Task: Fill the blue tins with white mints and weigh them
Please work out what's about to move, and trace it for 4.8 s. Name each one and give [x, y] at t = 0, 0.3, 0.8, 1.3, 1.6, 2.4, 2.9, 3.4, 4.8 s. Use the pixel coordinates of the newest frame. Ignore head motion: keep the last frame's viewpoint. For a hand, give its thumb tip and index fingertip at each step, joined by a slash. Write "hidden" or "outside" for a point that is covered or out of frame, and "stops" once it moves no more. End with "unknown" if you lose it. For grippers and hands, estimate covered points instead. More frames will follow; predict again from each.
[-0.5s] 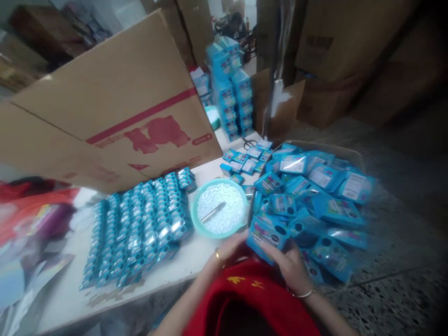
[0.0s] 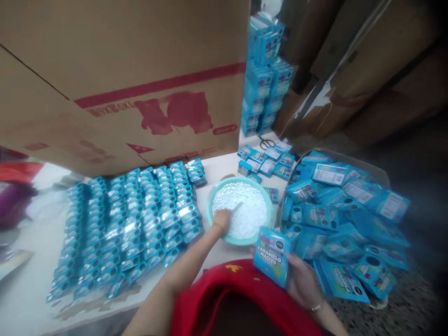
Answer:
metal scoop: [236, 208] [233, 209] [229, 227] [236, 220] [241, 216] [239, 200] [221, 207] [241, 212] [238, 209]
blue mint tin: [272, 256] [284, 218] [283, 199] [276, 194] [276, 192] [254, 199] [261, 195] [268, 189] [263, 193]
left hand: [228, 217]/[230, 216] [222, 215]/[225, 214] [230, 227]/[227, 227] [239, 219]/[236, 220] [242, 214]/[241, 213] [241, 196]/[236, 195] [218, 202]/[218, 204] [241, 211]/[241, 209] [235, 208]/[236, 207]
right hand: [286, 250]/[269, 235] [293, 211]/[276, 208] [283, 197]/[284, 191] [276, 197]/[278, 189] [275, 196]/[279, 188] [263, 205]/[256, 195] [266, 201]/[265, 192] [268, 195]/[272, 187] [266, 198]/[266, 189]

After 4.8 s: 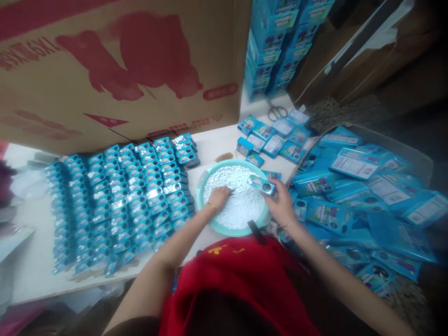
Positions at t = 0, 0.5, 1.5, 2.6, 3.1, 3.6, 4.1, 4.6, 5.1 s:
metal scoop: [233, 192] [233, 198] [226, 202] [242, 200] [236, 191] [193, 158] [209, 185] [234, 200] [244, 202]
blue mint tin: [262, 186] [258, 189] [261, 186] [247, 200] [230, 199] [190, 164] stops
blue mint tin: [244, 147] [244, 147] [244, 147] [244, 147] [244, 147] [242, 146] [261, 158] [273, 238] [247, 255]
left hand: [228, 195]/[230, 194] [221, 203]/[223, 198] [221, 204]/[222, 204] [230, 206]/[228, 208] [225, 201]/[225, 191] [189, 167]/[187, 162] [201, 188]/[203, 185] [229, 205]/[234, 203] [233, 210]/[236, 204]
right hand: [264, 193]/[267, 182] [266, 197]/[262, 184] [263, 194]/[266, 184] [253, 206]/[247, 194] [233, 200]/[233, 186] [238, 146]/[242, 135] [268, 155]/[262, 154] [279, 230]/[257, 215] [270, 286]/[239, 239]

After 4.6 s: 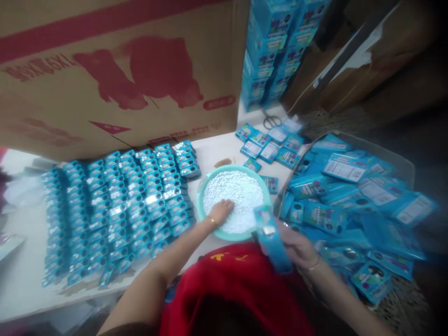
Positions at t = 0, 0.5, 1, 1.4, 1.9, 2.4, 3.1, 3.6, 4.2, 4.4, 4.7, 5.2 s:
metal scoop: [234, 204] [243, 206] [228, 201] [233, 207] [220, 190] [236, 207] [238, 206] [229, 191] [236, 211] [236, 211] [238, 206] [224, 193]
blue mint tin: [272, 240] [248, 256] [256, 207] [244, 208] [252, 203] [263, 195] [243, 203] [259, 195] [263, 195] [258, 198] [245, 202] [251, 200]
left hand: [228, 209]/[234, 207] [233, 215]/[236, 208] [216, 210]/[220, 203] [222, 212]/[224, 209] [210, 196]/[214, 193] [232, 214]/[236, 210] [228, 212]/[227, 212] [219, 196]/[222, 194] [231, 221]/[235, 215] [224, 217]/[229, 211] [225, 211]/[227, 209] [214, 198]/[219, 195]
right hand: [278, 230]/[257, 217] [270, 283]/[240, 240] [259, 216]/[257, 202] [252, 217]/[246, 203] [258, 212]/[255, 199] [262, 203]/[267, 193] [253, 213]/[247, 199] [261, 204]/[263, 194] [263, 204]/[268, 194] [262, 207]/[262, 195] [254, 213]/[248, 199] [256, 209]/[255, 197]

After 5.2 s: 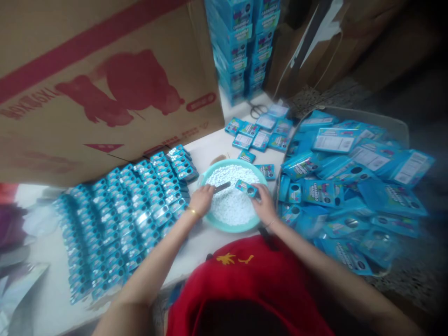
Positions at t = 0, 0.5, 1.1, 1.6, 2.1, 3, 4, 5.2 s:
metal scoop: [221, 188] [238, 203] [233, 198] [236, 190] [181, 172] [180, 169] hidden hidden
blue mint tin: [247, 189] [255, 183] [243, 193] [239, 199] [186, 176] [185, 171] hidden hidden
blue mint tin: [246, 157] [246, 157] [246, 157] [246, 157] [245, 156] [244, 148] [243, 208] [274, 188]
left hand: [212, 194]/[216, 191] [235, 212]/[240, 207] [220, 204]/[224, 202] [228, 209]/[228, 191] [185, 182]/[181, 180] [187, 180]/[179, 175] unknown
right hand: [254, 198]/[250, 186] [256, 191]/[260, 181] [252, 201]/[245, 189] [240, 203]/[237, 194] [245, 153]/[254, 149] [247, 146]/[253, 139] [260, 215]/[243, 200] [268, 200]/[271, 188]

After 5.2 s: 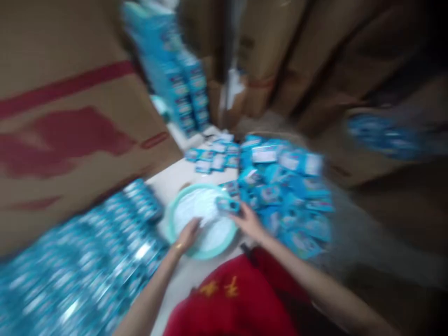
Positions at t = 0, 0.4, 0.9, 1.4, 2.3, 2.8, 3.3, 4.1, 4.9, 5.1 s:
metal scoop: hidden [187, 223] [193, 222] [202, 222] [196, 219] [191, 208] [206, 229] [197, 215] [210, 231] [208, 231]
blue mint tin: [228, 204] [205, 211] [200, 220] [209, 207] [201, 217] [207, 204] [210, 203] [203, 214] [208, 203] [208, 204]
right hand: [225, 216]/[226, 204] [218, 215]/[211, 207] [214, 223]/[205, 215] [216, 213]/[217, 204] [214, 222]/[206, 214] [215, 212]/[215, 203] [216, 209]/[218, 202] [212, 220]/[204, 212] [215, 209]/[217, 201] [215, 210]/[217, 202]

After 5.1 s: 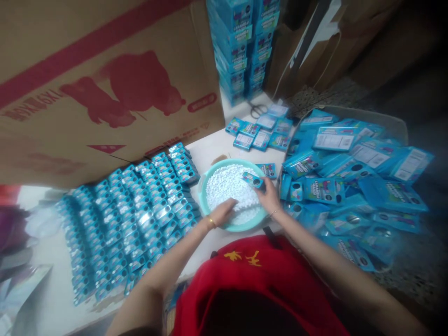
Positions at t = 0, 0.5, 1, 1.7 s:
metal scoop: [243, 205] [237, 191] [237, 187] [186, 178]
blue mint tin: [253, 180] [241, 190] [238, 195] [189, 184]
left hand: [234, 211]/[239, 205] [229, 194]/[232, 191] [227, 200]/[230, 185] [187, 188]/[183, 185]
right hand: [255, 188]/[258, 180] [250, 197]/[243, 187] [237, 198]/[235, 188] [253, 169]/[264, 164]

